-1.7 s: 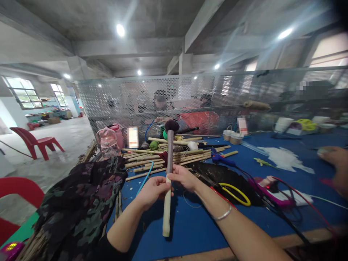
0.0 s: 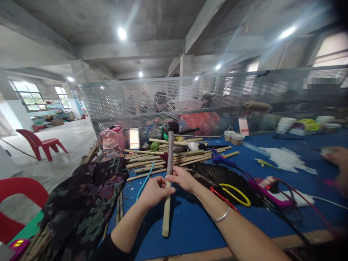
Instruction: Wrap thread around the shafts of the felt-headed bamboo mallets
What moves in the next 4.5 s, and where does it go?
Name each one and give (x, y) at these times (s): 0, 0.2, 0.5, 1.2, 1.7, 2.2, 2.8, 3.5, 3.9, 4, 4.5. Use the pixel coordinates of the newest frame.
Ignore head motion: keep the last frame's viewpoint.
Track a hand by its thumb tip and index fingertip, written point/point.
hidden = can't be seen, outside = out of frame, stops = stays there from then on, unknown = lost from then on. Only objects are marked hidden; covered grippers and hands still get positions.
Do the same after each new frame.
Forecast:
bamboo mallet with dark felt head: (169, 177) (171, 177) (169, 179) (168, 179) (169, 180) (169, 181) (169, 180) (169, 180) (169, 179) (167, 176) (165, 168)
left hand: (177, 189)/(168, 187) (177, 188)/(172, 188) (178, 191)/(169, 189) (177, 191)/(167, 189) (178, 192)/(169, 190) (177, 190)/(169, 190) (177, 190)/(169, 188) (176, 186)/(169, 187) (177, 184)/(170, 184) (174, 180)/(170, 181) (170, 177)/(169, 172)

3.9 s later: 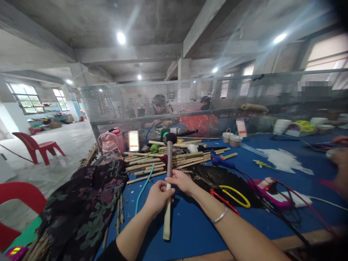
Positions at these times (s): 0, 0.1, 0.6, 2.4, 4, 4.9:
bamboo mallet with dark felt head: (169, 181) (168, 179) (165, 171) (151, 162) (147, 163) (147, 163)
left hand: (177, 187)/(171, 187) (174, 182)/(170, 184) (170, 180)/(169, 175) (154, 170)/(154, 164) (150, 170)/(150, 164) (150, 171)/(151, 166)

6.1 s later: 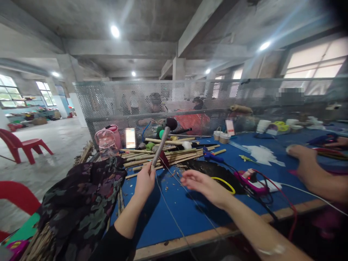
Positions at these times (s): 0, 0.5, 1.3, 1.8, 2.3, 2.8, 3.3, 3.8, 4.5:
bamboo mallet with dark felt head: (155, 159) (155, 161) (154, 160) (162, 165) (165, 162) (164, 164) (166, 160) stops
thin grey thread: (188, 193) (174, 201) (177, 196) (180, 200) (185, 205) (185, 207) (184, 206) (185, 205) (185, 201)
left hand: (154, 169)/(155, 162) (154, 171)/(153, 162) (158, 164)/(154, 166) (161, 166)/(166, 175) (169, 171)/(169, 172) (169, 177)/(166, 177) (169, 178)/(169, 177) (169, 178)/(170, 177) (169, 176)/(164, 174)
right hand: (185, 181)/(182, 176) (158, 163)/(158, 165) (158, 164)/(159, 169) (163, 164)/(160, 167) (164, 164)/(162, 166) (163, 167)/(163, 167) (163, 167)/(163, 166) stops

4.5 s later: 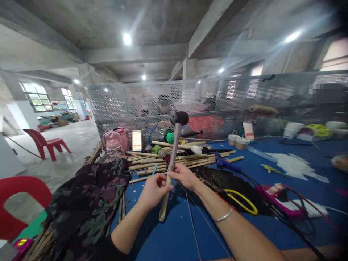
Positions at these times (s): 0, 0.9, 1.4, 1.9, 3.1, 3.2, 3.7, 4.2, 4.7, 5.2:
bamboo mallet with dark felt head: (171, 167) (171, 169) (171, 170) (170, 171) (167, 173) (167, 173) (167, 174) (166, 177) (168, 173) (169, 173)
thin grey thread: (191, 217) (193, 223) (194, 225) (192, 221) (190, 218) (191, 219) (191, 219) (191, 221) (195, 221) (196, 222)
left hand: (173, 186)/(169, 183) (173, 189)/(172, 185) (172, 189)/(172, 188) (173, 189)/(171, 190) (174, 192)/(168, 190) (174, 193)/(169, 191) (174, 191)/(166, 189) (176, 193)/(168, 190) (175, 191)/(168, 189) (175, 191)/(169, 187)

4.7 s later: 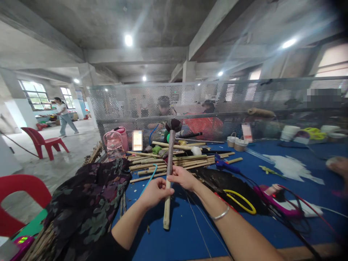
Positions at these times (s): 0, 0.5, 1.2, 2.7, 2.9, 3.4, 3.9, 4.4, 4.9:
bamboo mallet with dark felt head: (169, 173) (170, 173) (170, 173) (170, 172) (170, 171) (169, 172) (173, 166) (171, 167) (169, 168)
left hand: (176, 190)/(169, 188) (176, 190)/(170, 187) (177, 190)/(171, 188) (175, 189)/(168, 187) (173, 187)/(171, 189) (174, 188)/(170, 188) (173, 185)/(172, 187) (173, 182)/(171, 182) (174, 182)/(170, 176)

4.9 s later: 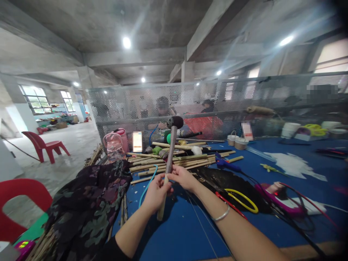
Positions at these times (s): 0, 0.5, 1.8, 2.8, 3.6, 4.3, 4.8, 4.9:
bamboo mallet with dark felt head: (169, 168) (164, 166) (152, 166) (155, 171) (157, 172) (165, 168) (165, 175) (166, 171)
thin grey thread: (199, 220) (196, 223) (194, 195) (175, 222) (180, 229) (185, 229) stops
left hand: (174, 182)/(170, 176) (166, 175)/(166, 172) (154, 173)/(155, 174) (156, 177)/(159, 175) (161, 177)/(159, 179) (170, 183)/(163, 185) (172, 188)/(170, 191) (173, 189)/(167, 191)
right hand: (166, 175)/(165, 173) (165, 175)/(161, 170) (172, 134)/(172, 137) (151, 175)/(155, 178) (159, 176)/(161, 178) (162, 176)/(163, 177) (164, 181)/(166, 182) (164, 179)/(165, 180)

